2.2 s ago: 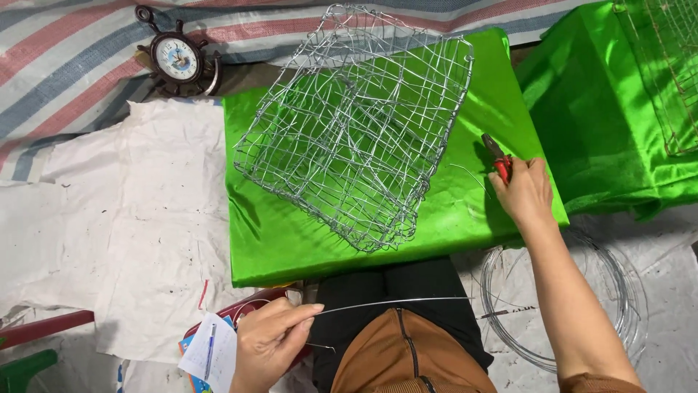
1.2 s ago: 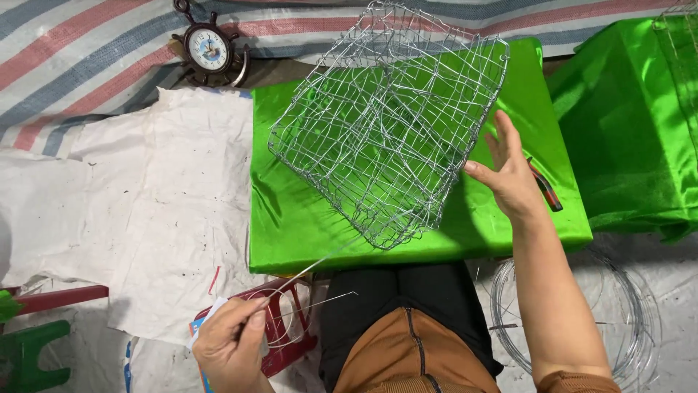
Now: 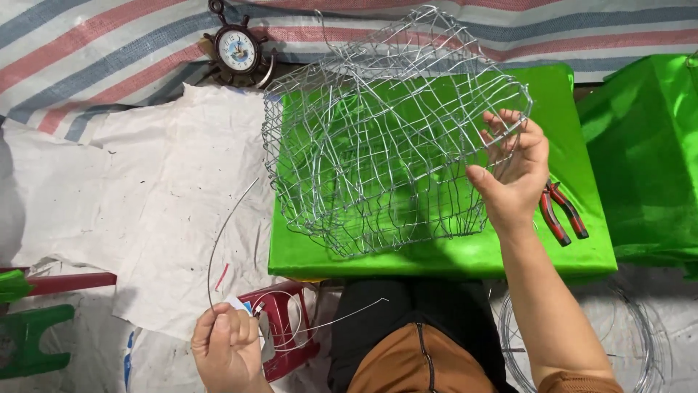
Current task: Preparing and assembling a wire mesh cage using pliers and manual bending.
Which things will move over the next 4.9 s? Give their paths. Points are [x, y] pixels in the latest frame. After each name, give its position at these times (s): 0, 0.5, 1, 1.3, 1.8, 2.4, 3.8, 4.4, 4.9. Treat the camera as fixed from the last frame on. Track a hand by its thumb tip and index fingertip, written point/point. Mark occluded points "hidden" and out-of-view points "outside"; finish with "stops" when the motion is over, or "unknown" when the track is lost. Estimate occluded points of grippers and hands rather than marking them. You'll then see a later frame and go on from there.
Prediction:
wire mesh cage: [390, 136] [425, 115] [407, 118] [408, 126] [403, 130] stops
long strand of wire: [218, 317] [215, 316] [219, 304] [219, 303] [224, 315] [363, 327] [418, 355] [431, 294] [431, 303]
left hand: [226, 319]/[227, 306] [222, 319]/[223, 306] [222, 308]/[229, 297] [219, 308]/[227, 295] [224, 322]/[236, 315] [357, 339]/[372, 341] [388, 354]/[414, 341] [342, 316]/[369, 295] [288, 311]/[322, 294]
right hand: [473, 167]/[506, 139] [509, 170]/[536, 153] [479, 165]/[503, 153] [479, 178]/[507, 154] [493, 209]/[517, 174] outside/[439, 366] [520, 369]/[476, 356] [547, 298]/[518, 285] [563, 312]/[551, 291]

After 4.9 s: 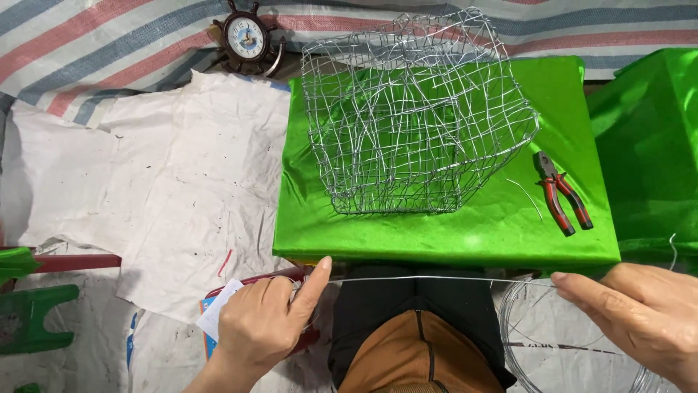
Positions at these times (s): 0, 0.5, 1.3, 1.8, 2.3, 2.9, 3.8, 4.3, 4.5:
long strand of wire: [436, 277] [427, 262] [438, 306] [422, 292] [416, 301] [411, 287] [407, 283] [394, 262] [372, 268]
left hand: [295, 282]/[329, 265] [278, 266]/[318, 248] [388, 308]/[416, 298] [368, 286]/[391, 277] [365, 298]/[381, 288] [364, 291]/[377, 280] [388, 277]/[396, 267] [399, 250]/[417, 250] [405, 256]/[417, 255]
right hand: [568, 291]/[557, 269] [562, 269]/[558, 258] [481, 301]/[474, 288] [468, 289]/[463, 281] [469, 297]/[464, 286] [480, 276]/[463, 270] [467, 265]/[456, 262] [468, 253]/[460, 251] [460, 256]/[456, 256]

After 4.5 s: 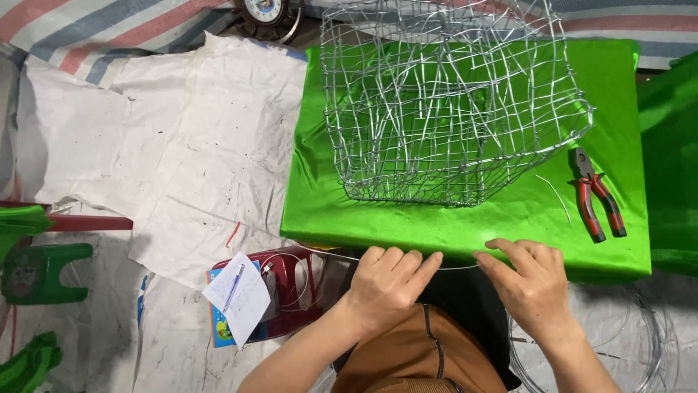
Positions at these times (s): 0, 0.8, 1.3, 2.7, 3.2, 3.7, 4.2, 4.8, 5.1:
wire mesh cage: [445, 96] [445, 96] [445, 96] [397, 76] [395, 71] [412, 77] [402, 85] [396, 98] [392, 103]
long strand of wire: [387, 263] [334, 328] [284, 261] [300, 229] [276, 213] [287, 219] [286, 252] [269, 247] [300, 211]
left hand: [425, 256]/[439, 256] [368, 324]/[359, 281] [310, 269]/[318, 263] [288, 231]/[288, 223] [288, 212]/[287, 205] [315, 217]/[320, 210] [317, 249]/[322, 243] [313, 243]/[318, 238] [316, 220]/[322, 211]
right hand: [483, 258]/[478, 258] [434, 289]/[428, 281] [505, 242]/[505, 227] [454, 183]/[476, 154] [450, 168]/[472, 148] [452, 173]/[468, 161] [447, 191]/[463, 172] [443, 201]/[463, 179] [441, 205]/[466, 182]

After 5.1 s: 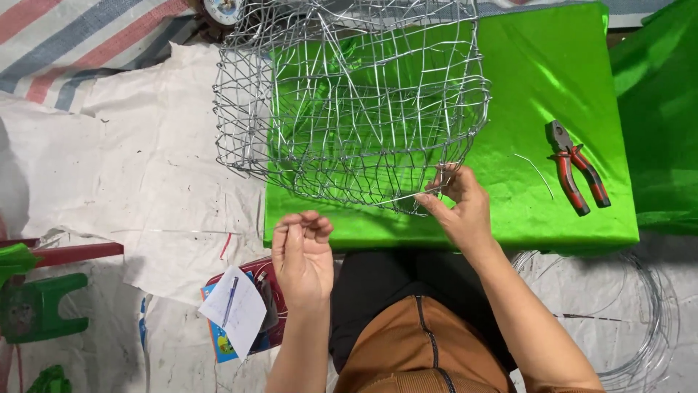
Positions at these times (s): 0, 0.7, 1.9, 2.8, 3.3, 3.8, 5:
wire mesh cage: [351, 100] [386, 98] [409, 90] [415, 84] [434, 67] [441, 60] [414, 73]
long strand of wire: [273, 223] [283, 194] [261, 175] [251, 161] [258, 117] [338, 73] [259, 112]
left hand: [291, 229]/[296, 220] [308, 189]/[313, 180] [332, 181]/[321, 166] [342, 176]/[335, 169] [366, 146]/[360, 138] [392, 117]/[382, 102] [369, 148]/[371, 141]
right hand: [418, 197]/[441, 170] [429, 189]/[447, 162] [435, 189]/[448, 164] [445, 185]/[455, 157] [476, 152]/[475, 140] [508, 119]/[497, 106] [483, 150]/[483, 125]

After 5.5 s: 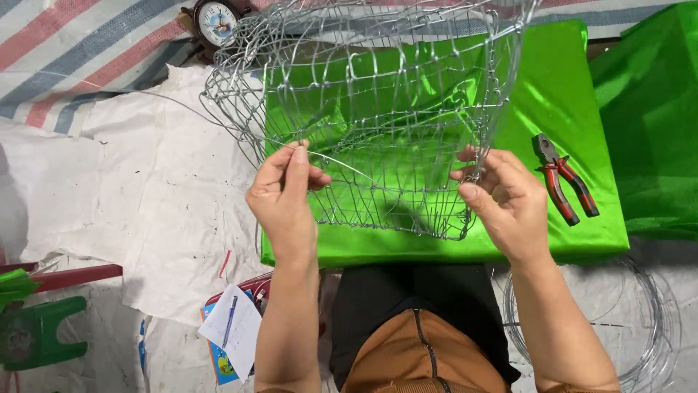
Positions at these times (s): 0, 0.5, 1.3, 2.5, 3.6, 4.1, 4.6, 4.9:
wire mesh cage: [371, 109] [355, 121] [354, 169] [367, 129] [352, 129] [349, 122] [336, 100] [332, 81]
long strand of wire: [245, 133] [248, 227] hidden [269, 273] [240, 206] [219, 241] [258, 255] [271, 205]
left hand: [305, 155]/[307, 147] [275, 227]/[271, 232] outside/[283, 391] [292, 276]/[278, 285] [278, 206]/[284, 198] [195, 249]/[211, 245] [228, 248]/[239, 237] [282, 221]/[292, 232]
right hand: [461, 184]/[467, 150] [425, 267]/[446, 226] [450, 249]/[441, 221] [473, 255]/[496, 217] [470, 206]/[484, 165] [464, 167]/[473, 131] [448, 78]/[454, 41] [436, 25]/outside

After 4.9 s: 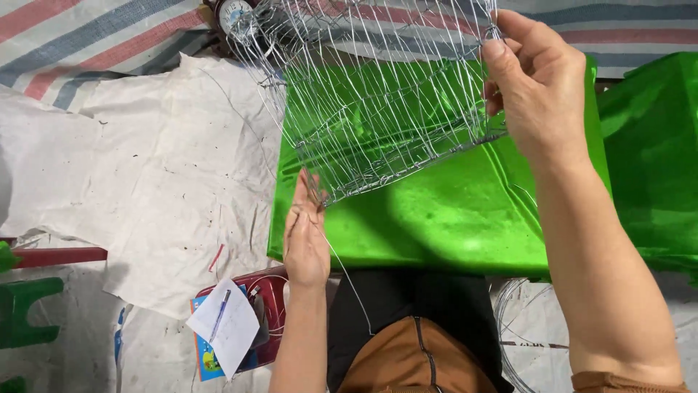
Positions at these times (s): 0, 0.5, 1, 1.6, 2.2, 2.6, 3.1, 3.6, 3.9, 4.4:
wire mesh cage: [376, 82] [408, 59] [417, 96] [419, 115] [417, 117] [416, 114] [423, 117] stops
long strand of wire: [297, 196] [271, 131] [281, 124] [288, 149] [269, 152] [274, 160] stops
left hand: [305, 213]/[314, 225] [284, 148]/[294, 165] [276, 124]/[289, 145] [301, 162]/[312, 179] [292, 170]/[305, 180] [299, 177]/[314, 182] [304, 182]/[319, 188] [301, 182]/[315, 189] [303, 184]/[318, 191] [306, 185]/[321, 192]
right hand: [488, 41]/[495, 17] [525, 8]/outside [527, 61]/[524, 56] [529, 110]/[519, 100] [488, 212]/[495, 193] [414, 221]/[431, 190] [395, 226]/[419, 193] [416, 231]/[437, 202] [399, 236]/[421, 202] [395, 239]/[419, 202]

